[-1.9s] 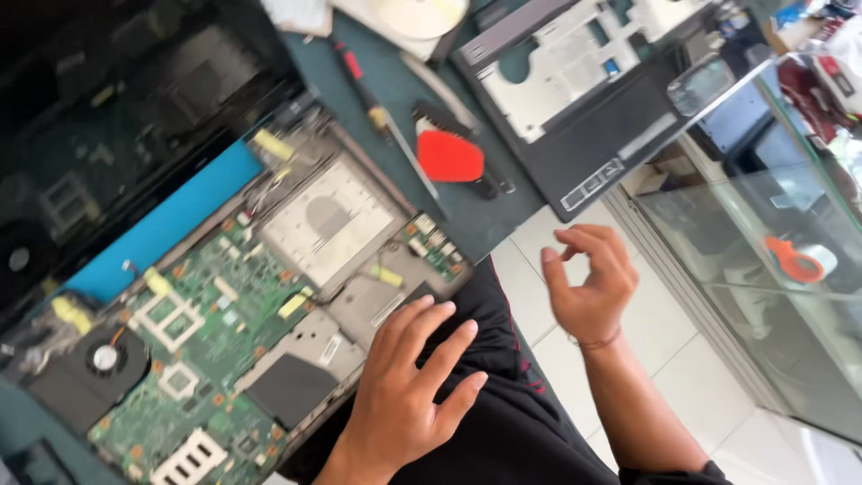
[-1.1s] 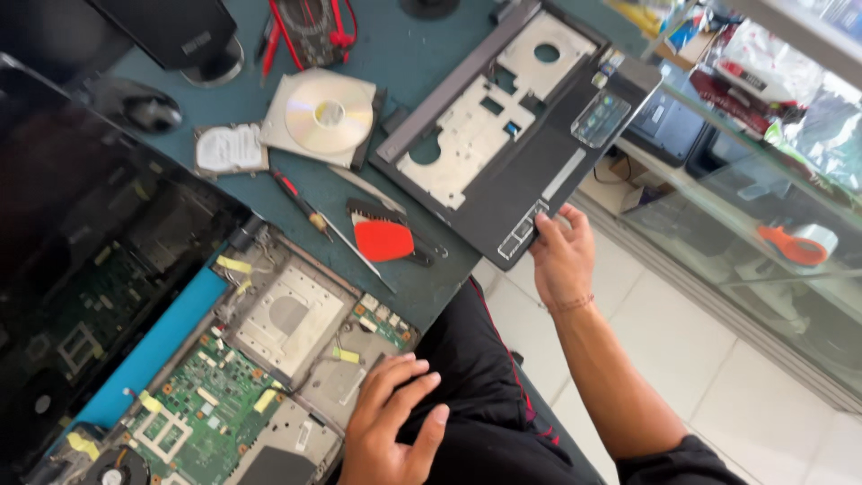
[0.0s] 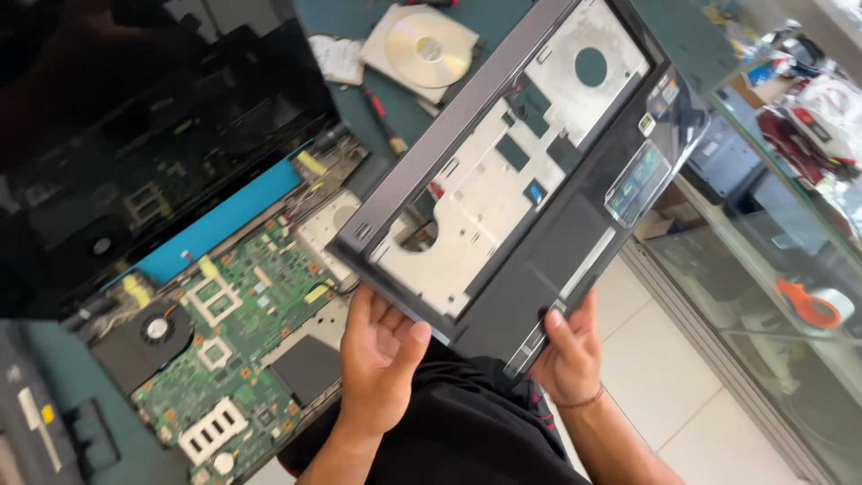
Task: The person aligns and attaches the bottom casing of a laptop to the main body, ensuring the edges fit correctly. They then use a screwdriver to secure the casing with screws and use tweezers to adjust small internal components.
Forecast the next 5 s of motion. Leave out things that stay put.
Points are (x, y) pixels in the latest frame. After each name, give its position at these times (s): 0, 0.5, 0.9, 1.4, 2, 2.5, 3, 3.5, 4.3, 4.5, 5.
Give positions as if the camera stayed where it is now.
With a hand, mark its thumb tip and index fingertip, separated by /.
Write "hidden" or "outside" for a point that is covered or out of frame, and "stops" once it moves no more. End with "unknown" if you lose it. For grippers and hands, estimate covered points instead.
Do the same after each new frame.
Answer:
black laptop palm rest casing with metal plate: (528, 182) (413, 281) (342, 326) (366, 431) (367, 446) (348, 479) (336, 446) (328, 441) (318, 450) (313, 447) (353, 420)
left hand: (422, 324)/(392, 261) (275, 417)/(278, 378) (143, 474)/(156, 431) outside outside outside outside outside outside outside outside
right hand: (550, 314)/(567, 270) (546, 376)/(479, 308) (549, 240)/(495, 207) (517, 327)/(518, 335) (532, 350)/(523, 336) (335, 302)/(317, 280) (260, 350)/(246, 340) (245, 339)/(235, 324) (215, 391)/(166, 371) (246, 341)/(195, 310) (475, 269)/(439, 279)

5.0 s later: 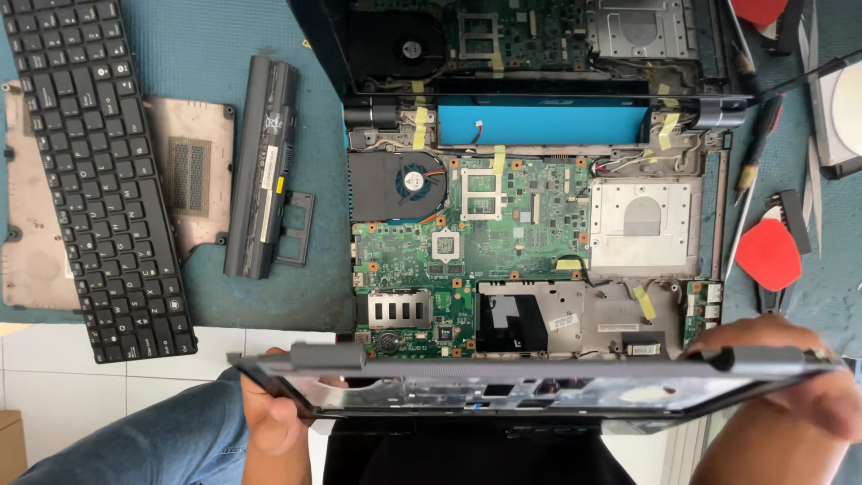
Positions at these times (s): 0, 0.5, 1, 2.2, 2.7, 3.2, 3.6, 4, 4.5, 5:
black laptop palm rest casing with metal plate: (528, 399) (528, 362) (547, 310) (576, 329) (574, 330) (568, 327) (567, 320) (560, 303) (537, 271) (534, 260)
left hand: (284, 406)/(301, 363) (329, 333)/(335, 358) (387, 292)/(346, 247) (355, 139)/(355, 134) (345, 144)/(355, 130) (355, 140)/(353, 151) (353, 180)/(346, 142) (323, 169)/(336, 132) (351, 192)/(335, 159) (355, 186)/(329, 161)
right hand: (855, 423)/(707, 347) (705, 320)/(697, 281) (712, 259)/(764, 221) (769, 281)/(798, 245) (763, 278)/(793, 243) (764, 277)/(792, 239) (765, 272)/(790, 235) (762, 256)/(788, 219) (728, 219)/(752, 180) (716, 201)/(747, 168)

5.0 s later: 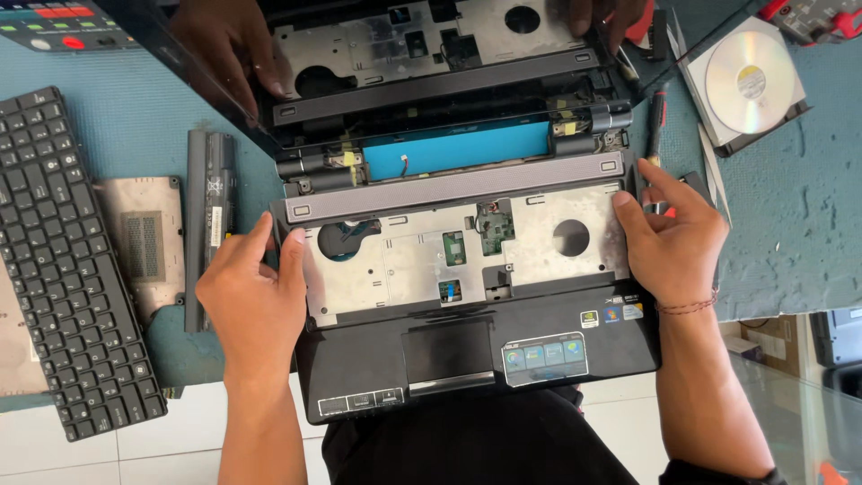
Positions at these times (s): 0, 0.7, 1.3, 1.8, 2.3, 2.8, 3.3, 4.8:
left hand: (296, 234)/(269, 215) (297, 232)/(277, 212) (303, 223)/(278, 202) (305, 222)/(279, 212) (304, 222)/(282, 217) (328, 316)/(293, 272) (344, 347)/(313, 292) (381, 400)/(323, 304)
right hand: (625, 198)/(645, 165) (641, 183)/(657, 152) (629, 179)/(641, 143) (628, 185)/(642, 146) (628, 182)/(640, 144) (643, 243)/(658, 212) (634, 252)/(656, 216) (649, 283)/(665, 264)

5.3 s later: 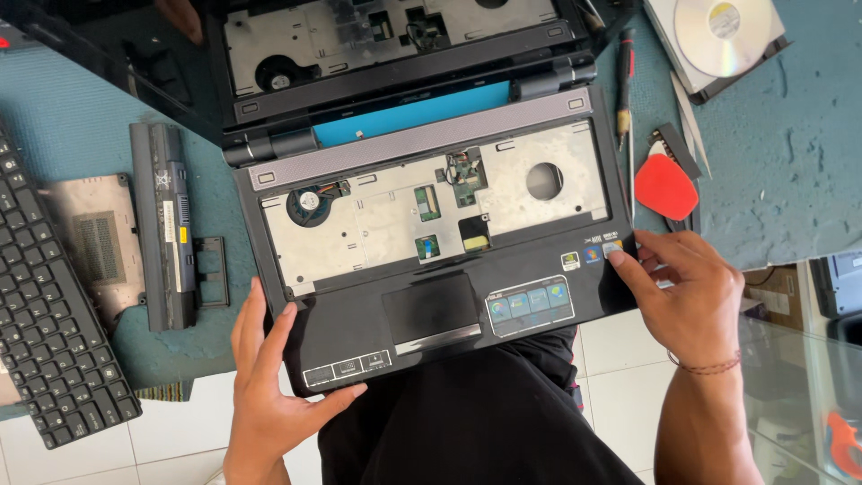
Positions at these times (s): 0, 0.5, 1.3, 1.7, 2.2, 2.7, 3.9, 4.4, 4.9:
left hand: (361, 383)/(295, 306) (362, 390)/(299, 326) (359, 396)/(298, 330) (362, 393)/(307, 334) (357, 410)/(294, 337) (355, 422)/(283, 336) (362, 392)/(320, 331) (362, 389)/(300, 307) (367, 386)/(306, 302)
right hand: (616, 256)/(635, 242) (623, 258)/(637, 243) (637, 256)/(646, 238) (633, 254)/(644, 235) (648, 250)/(656, 224) (668, 244)/(663, 214) (613, 255)/(636, 225) (610, 250)/(625, 227) (622, 270)/(639, 256)

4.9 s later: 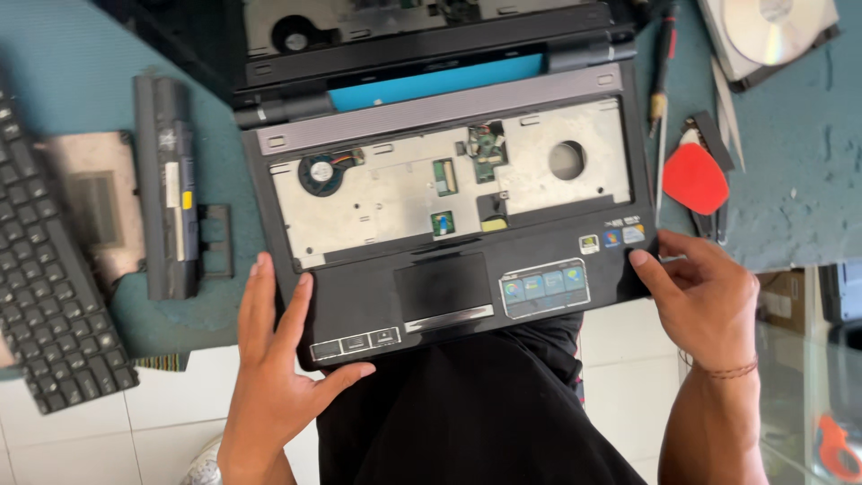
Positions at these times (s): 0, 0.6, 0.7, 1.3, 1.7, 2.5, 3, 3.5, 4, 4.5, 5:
black laptop palm rest casing with metal plate: (455, 212) (450, 211) (449, 210) (446, 212) (448, 215) (457, 236) (458, 233) (459, 233) (460, 238) stops
left hand: (369, 366)/(308, 277) (375, 364)/(318, 277) (373, 362)/(317, 277) (372, 359)/(312, 273) (371, 360)/(305, 273) (321, 340)/(279, 289) (266, 272)/(261, 255) (264, 271)/(262, 257) (264, 273)/(262, 262) (267, 299)/(267, 268) (432, 364)/(423, 337)
right hand: (638, 256)/(657, 242) (645, 256)/(654, 238) (646, 251)/(653, 235) (644, 253)/(645, 235) (655, 223)/(650, 205) (653, 218)/(649, 230) (644, 233)/(658, 208) (657, 210)/(654, 200) (659, 213)/(657, 182) (639, 237)/(634, 225) (458, 395)/(453, 327)

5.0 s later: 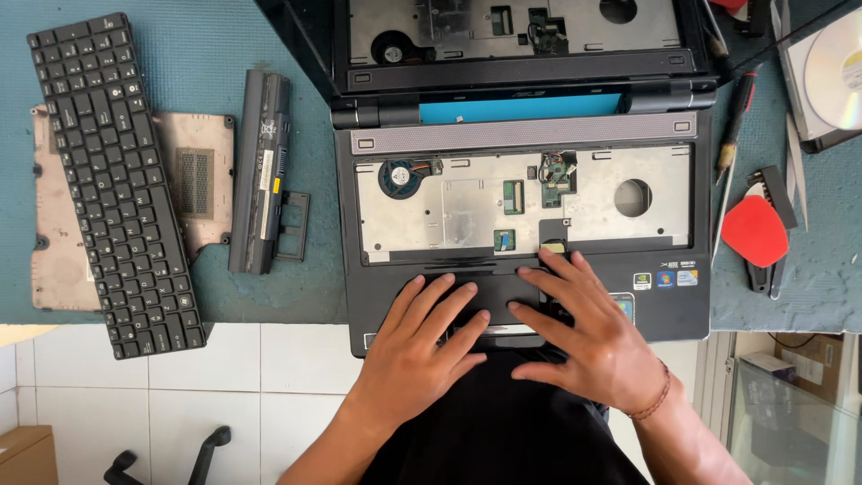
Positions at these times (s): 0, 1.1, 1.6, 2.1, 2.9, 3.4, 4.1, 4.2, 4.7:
left hand: (484, 348)/(482, 317) (499, 343)/(496, 345) (532, 335)/(537, 341) (542, 339)/(528, 348) (375, 334)/(387, 343) (377, 345)/(369, 329) (328, 152)/(328, 134) stops
right hand: (511, 377)/(513, 311) (543, 336)/(538, 312) (560, 339)/(567, 346) (568, 340)/(572, 344) (707, 324)/(703, 342) (693, 374)/(710, 316) (703, 129)/(700, 130) (701, 130)/(700, 131) (700, 130)/(702, 121)

